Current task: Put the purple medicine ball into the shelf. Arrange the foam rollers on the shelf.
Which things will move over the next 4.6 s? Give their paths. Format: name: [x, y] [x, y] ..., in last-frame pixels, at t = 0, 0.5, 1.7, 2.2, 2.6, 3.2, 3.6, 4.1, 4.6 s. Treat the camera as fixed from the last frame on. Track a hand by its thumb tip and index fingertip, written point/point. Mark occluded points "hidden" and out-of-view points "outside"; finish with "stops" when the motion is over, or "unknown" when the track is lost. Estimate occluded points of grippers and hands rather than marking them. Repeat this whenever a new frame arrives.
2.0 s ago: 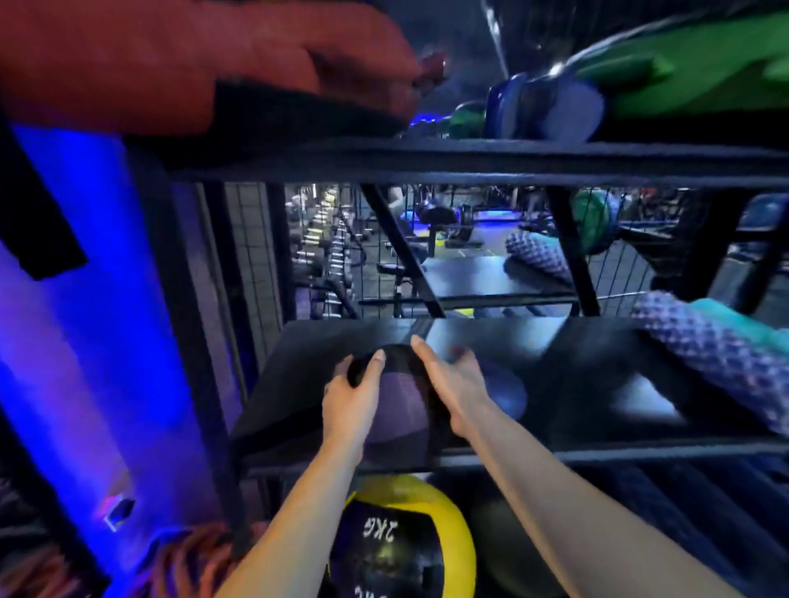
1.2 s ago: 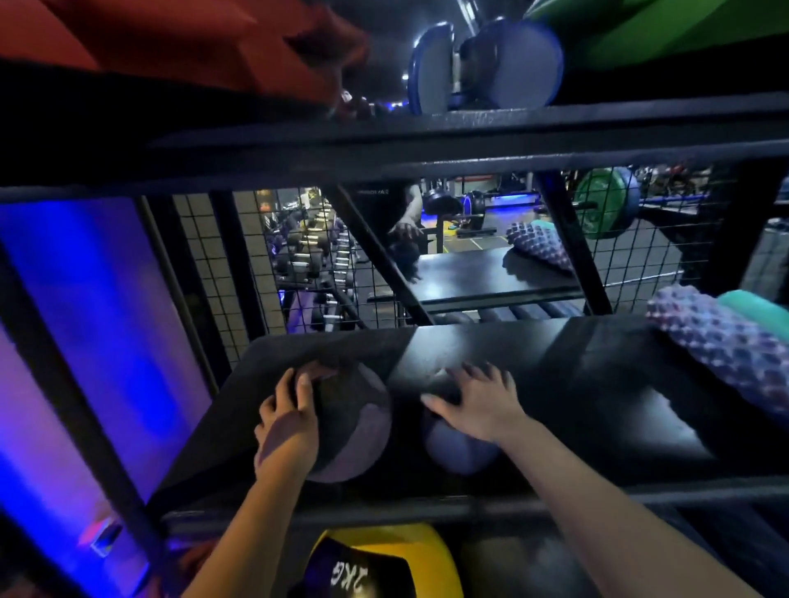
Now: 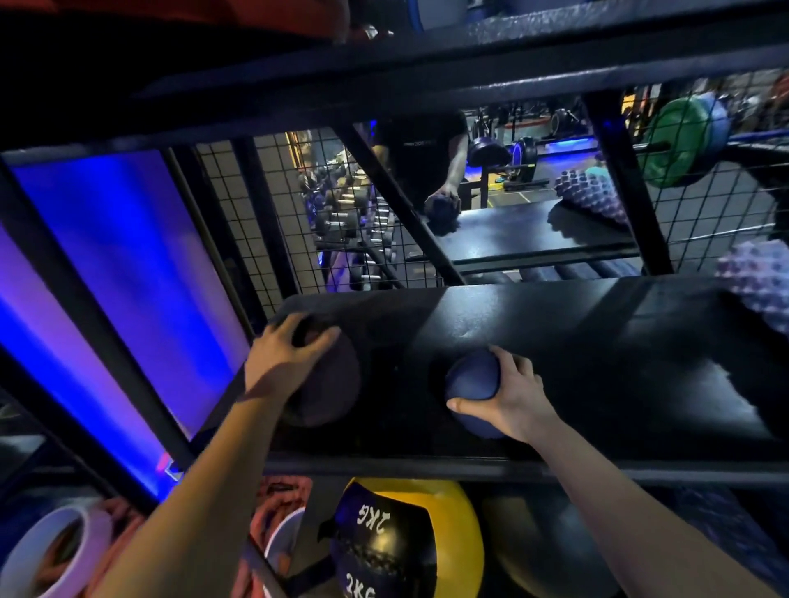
purple medicine ball: [314, 372] [336, 379] [328, 385] [305, 392] [305, 392] hidden hidden hidden hidden
small blue ball: [482, 392] [469, 389] [400, 412] [407, 412] [407, 412] hidden hidden hidden hidden
lilac knobbly foam roller: [762, 281] [762, 281] [762, 281] [762, 281] [762, 281] [762, 281] outside outside outside
left hand: [338, 328]/[312, 316] [347, 342]/[324, 317] [310, 376]/[303, 337] [355, 381]/[342, 331] [577, 443]/[571, 407] outside outside outside outside
right hand: [449, 407]/[491, 347] [442, 428]/[474, 348] [365, 390]/[431, 358] [529, 389]/[528, 396] [765, 477]/[744, 489] outside outside outside outside

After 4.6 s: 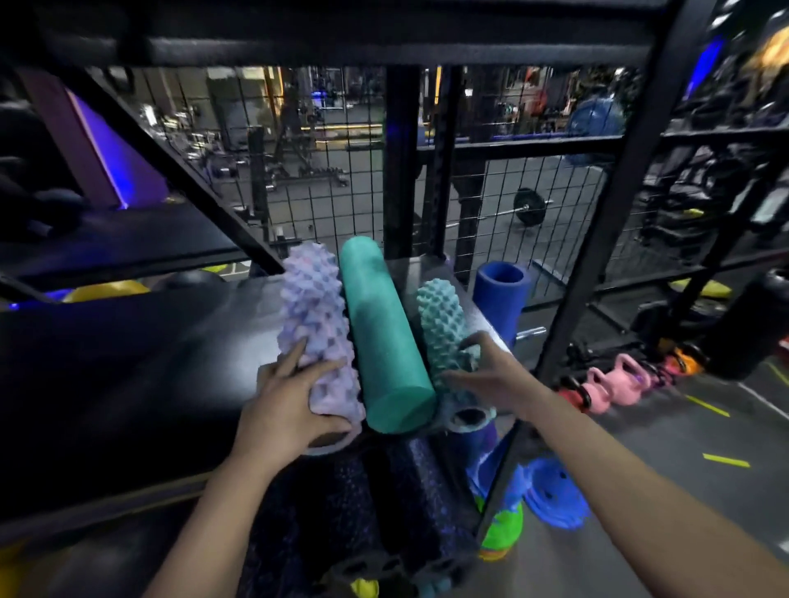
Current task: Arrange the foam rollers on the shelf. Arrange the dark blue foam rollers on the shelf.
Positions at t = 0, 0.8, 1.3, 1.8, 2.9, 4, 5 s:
lilac knobbly foam roller: [318, 343] [339, 338] [339, 335] [342, 335] [346, 334] [358, 336] [354, 337]
smooth teal foam roller: [386, 335] [386, 335] [402, 327] [403, 328] [414, 326] stops
small mint knobbly foam roller: [452, 351] [458, 333] [452, 323] [451, 320] [461, 331] [474, 327] [474, 332]
left hand: [355, 427]/[347, 359] [402, 408]/[386, 346] [396, 409]/[380, 347] [390, 409]/[376, 349] [394, 413]/[390, 353] [425, 411]/[402, 329] outside
right hand: [444, 379]/[462, 354] [471, 350]/[479, 325] [436, 363]/[428, 327] [434, 391]/[425, 349] [484, 390]/[467, 341] [495, 383]/[484, 338] outside

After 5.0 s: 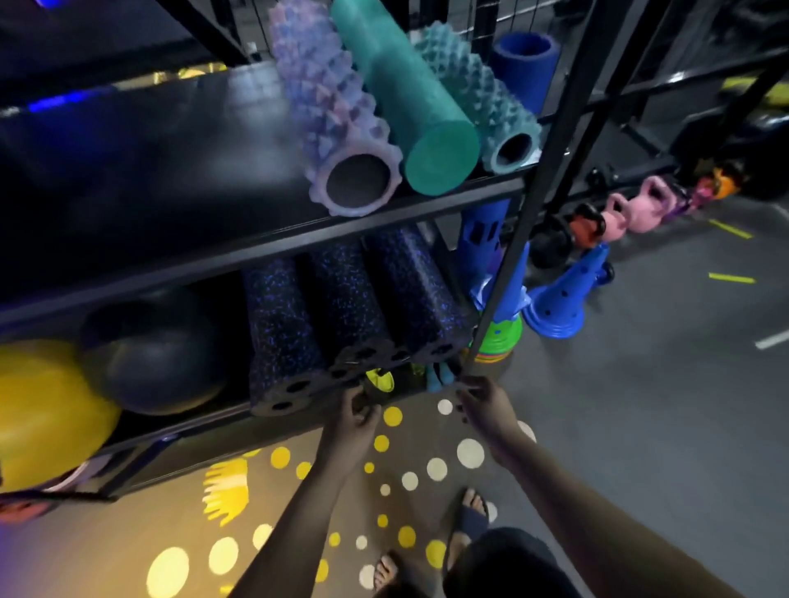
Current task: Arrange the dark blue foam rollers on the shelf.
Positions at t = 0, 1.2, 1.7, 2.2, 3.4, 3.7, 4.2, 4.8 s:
dark blue speckled foam roller: [417, 293] [419, 274] [416, 279] [415, 278] [408, 275] [405, 275] [405, 273] [423, 272]
left hand: [377, 406]/[367, 388] [412, 310]/[415, 277] [407, 307]/[410, 274] [405, 306]/[404, 273] [403, 303]/[401, 272] [399, 301]/[396, 273] [399, 302]/[397, 274] [435, 328]/[442, 296]
right hand: [454, 390]/[457, 386] [457, 308]/[459, 320] [465, 300]/[466, 323] [463, 307]/[451, 316] [440, 337]/[442, 352] [408, 335]/[397, 356] [415, 332]/[406, 351] [466, 319]/[459, 321]

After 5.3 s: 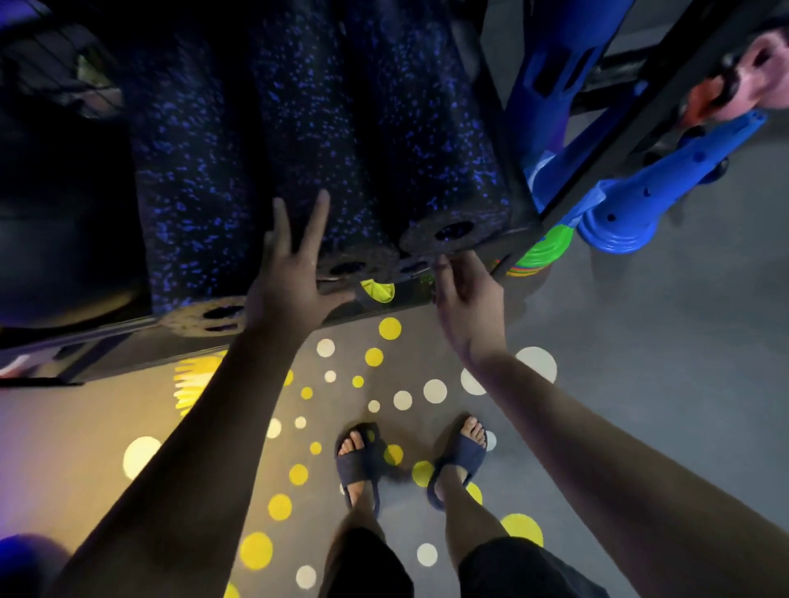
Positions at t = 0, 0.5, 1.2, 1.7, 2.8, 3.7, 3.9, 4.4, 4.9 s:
dark blue speckled foam roller: [318, 142] [312, 165] [334, 164] stops
dark blue speckled foam roller: [191, 185] [191, 185] [178, 182] [215, 179] [228, 184] [227, 199] stops
left hand: [355, 287]/[322, 195] [317, 253]/[316, 173] [212, 256]/[155, 177] [247, 244]/[194, 169] [231, 280]/[158, 210] [239, 311]/[220, 272] [237, 311]/[221, 274] [223, 312]/[212, 274] [217, 309]/[212, 275]
right hand: [444, 255]/[447, 281] [393, 292]/[391, 300] [282, 280]/[286, 288] [307, 283]/[300, 286] [293, 268]/[307, 272] [316, 306]/[322, 291] [317, 302]/[324, 294] [319, 298]/[321, 302] [305, 313]/[320, 290]

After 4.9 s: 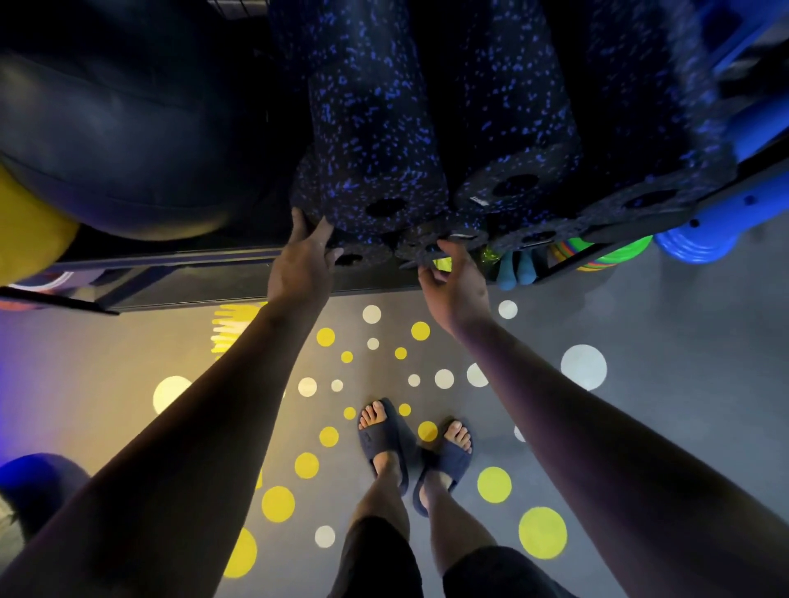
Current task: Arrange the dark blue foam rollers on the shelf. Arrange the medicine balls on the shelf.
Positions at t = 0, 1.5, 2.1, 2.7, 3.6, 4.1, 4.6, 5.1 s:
dark blue speckled foam roller: [647, 105] [618, 60] [604, 70] stops
dark blue speckled foam roller: [374, 117] [364, 71] [364, 86] stops
black 3KG medicine ball: [123, 121] [123, 121] [123, 121] [123, 121] [100, 108] [125, 128] [137, 168] [128, 204]
left hand: [334, 247]/[332, 209] [381, 216]/[407, 107] [109, 367]/outside outside outside [43, 121]/outside [68, 245]/outside outside
right hand: [425, 266]/[439, 244] [554, 190]/[551, 100] [363, 291]/[337, 110] [28, 214]/outside [70, 148]/[67, 50] [155, 242]/[139, 173] [45, 37]/[120, 27] [143, 146]/[202, 144]

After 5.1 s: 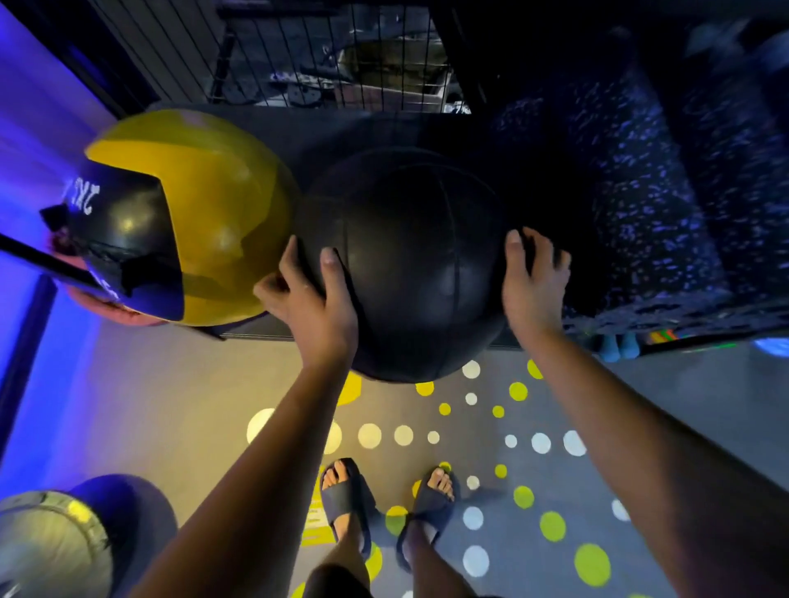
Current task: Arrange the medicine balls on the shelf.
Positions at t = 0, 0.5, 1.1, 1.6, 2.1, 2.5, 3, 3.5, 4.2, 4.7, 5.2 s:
black 3KG medicine ball: [401, 263] [403, 206] [397, 195] [406, 207] [405, 207] [392, 237] [381, 220] [416, 198] [419, 209] stops
left hand: [327, 252]/[294, 241] [365, 204]/[307, 199] [318, 214]/[301, 238] [339, 200]/[326, 190] [359, 166]/[338, 182] [285, 258]/[304, 274] [285, 284]/[294, 279] [342, 246]/[359, 257] [284, 294]/[286, 301] [30, 260]/[39, 255] outside
right hand: [512, 233]/[519, 230] [513, 183]/[514, 194] [511, 129]/[495, 145] [406, 236]/[393, 199] [500, 213]/[514, 199] [507, 188]/[472, 224] [448, 120]/[452, 137] [512, 149]/[537, 149] [520, 320]/[517, 339] [188, 271]/[198, 281] [90, 279]/[148, 272]

